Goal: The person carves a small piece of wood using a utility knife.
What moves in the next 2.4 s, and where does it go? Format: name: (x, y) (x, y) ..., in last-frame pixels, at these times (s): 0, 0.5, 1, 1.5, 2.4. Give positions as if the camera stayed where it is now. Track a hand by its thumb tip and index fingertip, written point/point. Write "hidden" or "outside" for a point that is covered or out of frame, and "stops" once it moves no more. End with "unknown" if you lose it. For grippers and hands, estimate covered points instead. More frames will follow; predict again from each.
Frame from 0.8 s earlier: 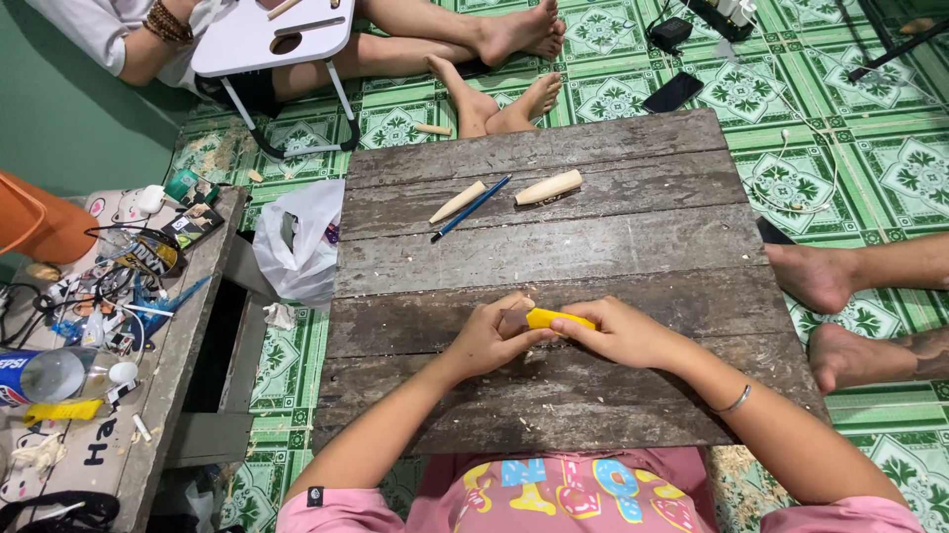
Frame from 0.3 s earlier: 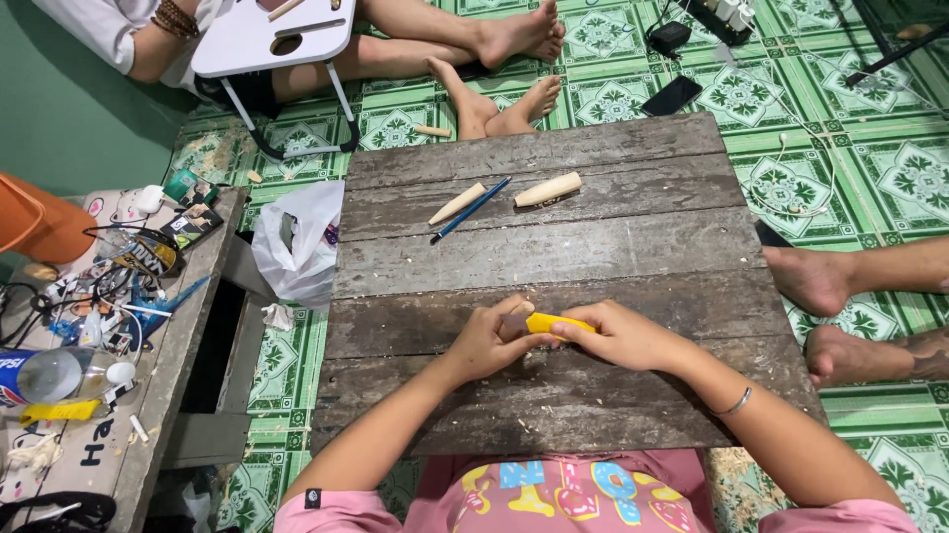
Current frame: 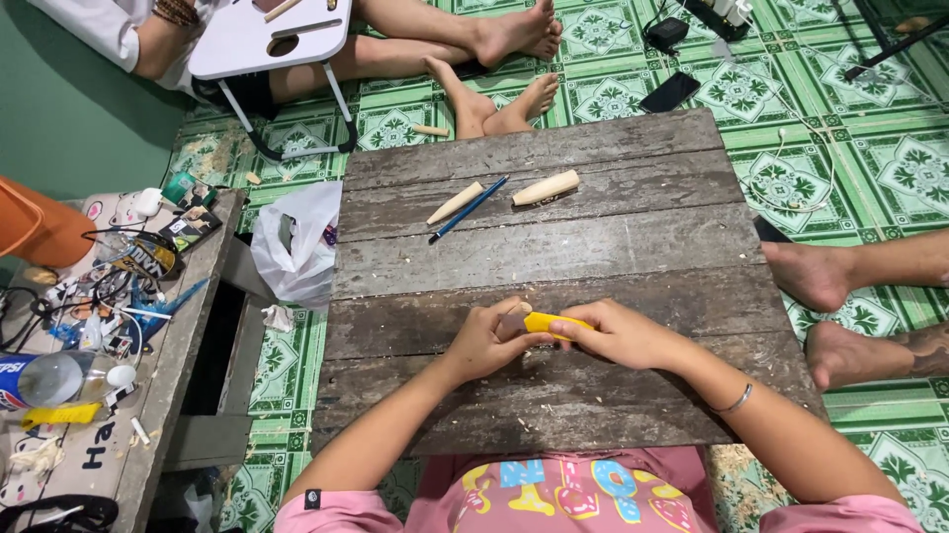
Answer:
left hand: (549, 334)/(518, 331) (550, 324)/(525, 314) (544, 326)/(533, 307) stops

